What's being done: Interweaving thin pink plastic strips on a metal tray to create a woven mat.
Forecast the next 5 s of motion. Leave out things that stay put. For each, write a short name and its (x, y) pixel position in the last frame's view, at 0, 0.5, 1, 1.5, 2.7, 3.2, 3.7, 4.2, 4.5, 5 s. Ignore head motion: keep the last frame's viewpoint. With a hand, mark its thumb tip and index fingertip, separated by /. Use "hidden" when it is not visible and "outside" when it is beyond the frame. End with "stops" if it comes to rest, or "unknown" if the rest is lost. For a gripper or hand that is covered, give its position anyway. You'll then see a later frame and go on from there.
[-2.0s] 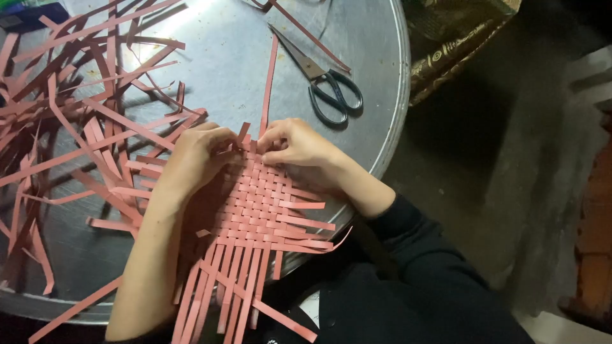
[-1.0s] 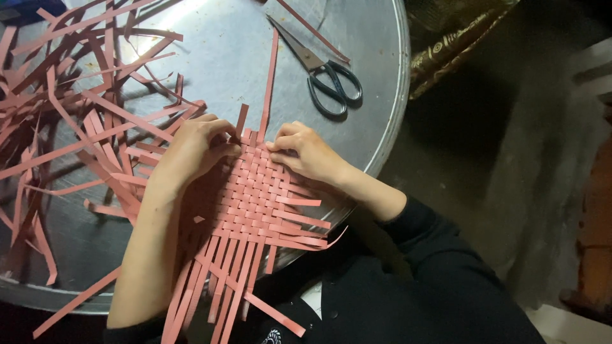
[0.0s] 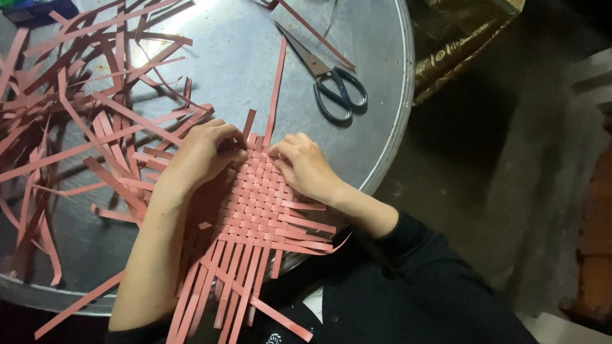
left hand: (243, 157)/(246, 144) (242, 157)/(245, 145) (244, 158)/(247, 148) (247, 159)/(242, 152) (249, 160)/(249, 156) (251, 164)/(246, 159) (245, 158)/(234, 149) (242, 156)/(249, 149) (242, 154)/(241, 139) (226, 144)/(232, 143)
right hand: (276, 165)/(271, 158) (276, 163)/(271, 157) (275, 164)/(268, 153) (273, 165)/(268, 158) (273, 161)/(273, 160) (273, 165)/(266, 149) (270, 157)/(267, 137) (266, 162)/(262, 129) (253, 159)/(250, 128) (249, 155)/(241, 146)

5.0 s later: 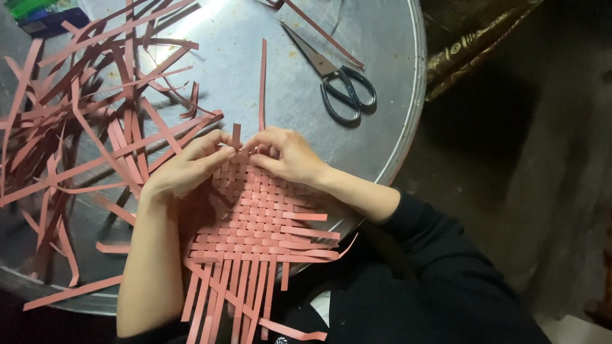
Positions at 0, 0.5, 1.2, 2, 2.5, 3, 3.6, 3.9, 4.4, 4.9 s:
left hand: (229, 148)/(236, 147) (239, 151)/(239, 145) (231, 164)/(240, 158) (229, 164)/(237, 161) (232, 166)/(235, 163) (235, 165)/(233, 154) (243, 180)/(243, 164) (246, 178)/(245, 162) (238, 157)/(237, 150) (246, 157)/(237, 161)
right hand: (252, 159)/(244, 150) (249, 160)/(244, 157) (249, 162)/(253, 151) (253, 150)/(255, 146) (248, 148)/(250, 144) (265, 174)/(259, 164) (263, 173)/(261, 166) (266, 170)/(264, 161) (261, 164)/(263, 154) (259, 161)/(262, 153)

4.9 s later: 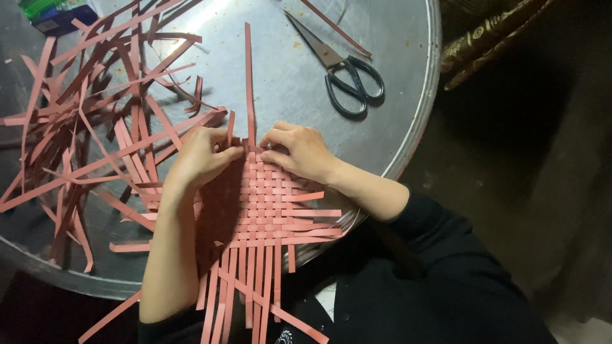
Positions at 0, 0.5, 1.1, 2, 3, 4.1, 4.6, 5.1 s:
left hand: (246, 151)/(238, 155) (240, 150)/(241, 151) (242, 150)/(243, 151) (242, 150)/(245, 149) (253, 163)/(250, 150) (257, 164)/(251, 162) (261, 165)/(251, 165) (265, 167)/(253, 162)

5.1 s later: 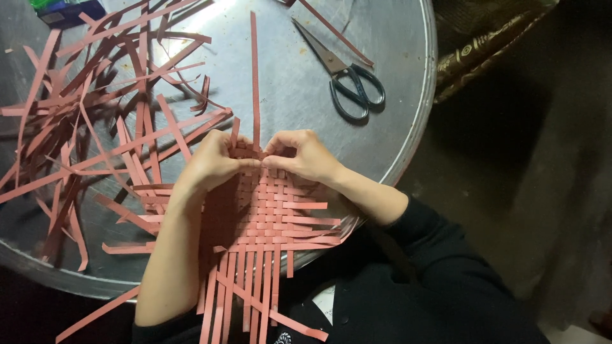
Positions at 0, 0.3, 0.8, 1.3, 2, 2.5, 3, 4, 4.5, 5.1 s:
left hand: (273, 168)/(261, 163) (269, 163)/(258, 165) (249, 154)/(252, 157) (249, 152)/(249, 157) (239, 169)/(250, 154) (236, 175)/(250, 156) (236, 174)/(249, 151) (243, 170)/(231, 156) (281, 202)/(274, 183) (253, 179)/(259, 162)

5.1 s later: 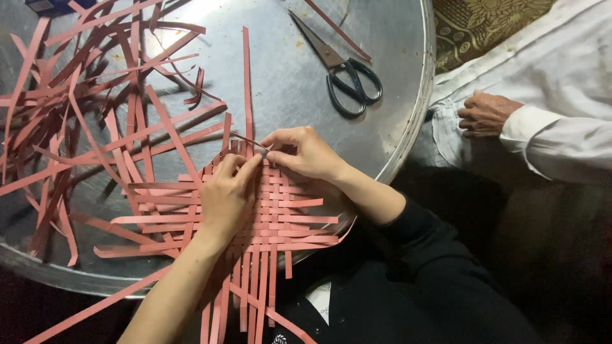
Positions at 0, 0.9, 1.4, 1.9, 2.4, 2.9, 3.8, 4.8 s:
right hand: (269, 156)/(260, 146) (268, 165)/(265, 157) (271, 166)/(275, 162) (268, 164)/(268, 160) (268, 165)/(266, 161) (264, 162)/(260, 163) (275, 140)/(275, 136) (263, 169)/(264, 137)

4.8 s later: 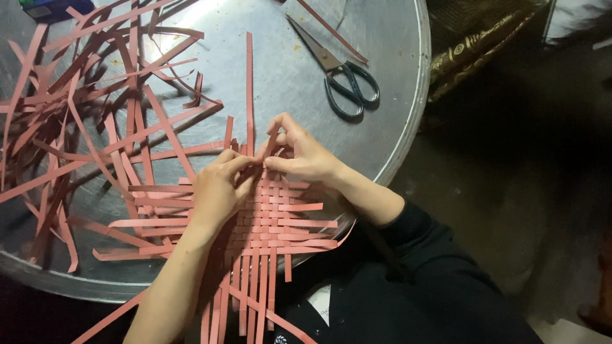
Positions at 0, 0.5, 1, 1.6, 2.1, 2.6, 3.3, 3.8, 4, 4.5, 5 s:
left hand: (258, 174)/(260, 166) (255, 176)/(261, 163) (254, 177)/(259, 164) (261, 179)/(260, 163) (263, 180)/(262, 166) (262, 179)/(260, 164) (263, 182)/(261, 164) (267, 182)/(263, 162) (267, 180)/(264, 164) stops
right hand: (262, 170)/(263, 138) (272, 158)/(260, 124) (268, 165)/(255, 139) (270, 165)/(261, 136) (267, 163)/(266, 139) (267, 160)/(264, 152) (268, 166)/(268, 163) (271, 165)/(273, 152) (269, 163)/(264, 157) (267, 168)/(265, 169) (268, 167)/(264, 168)

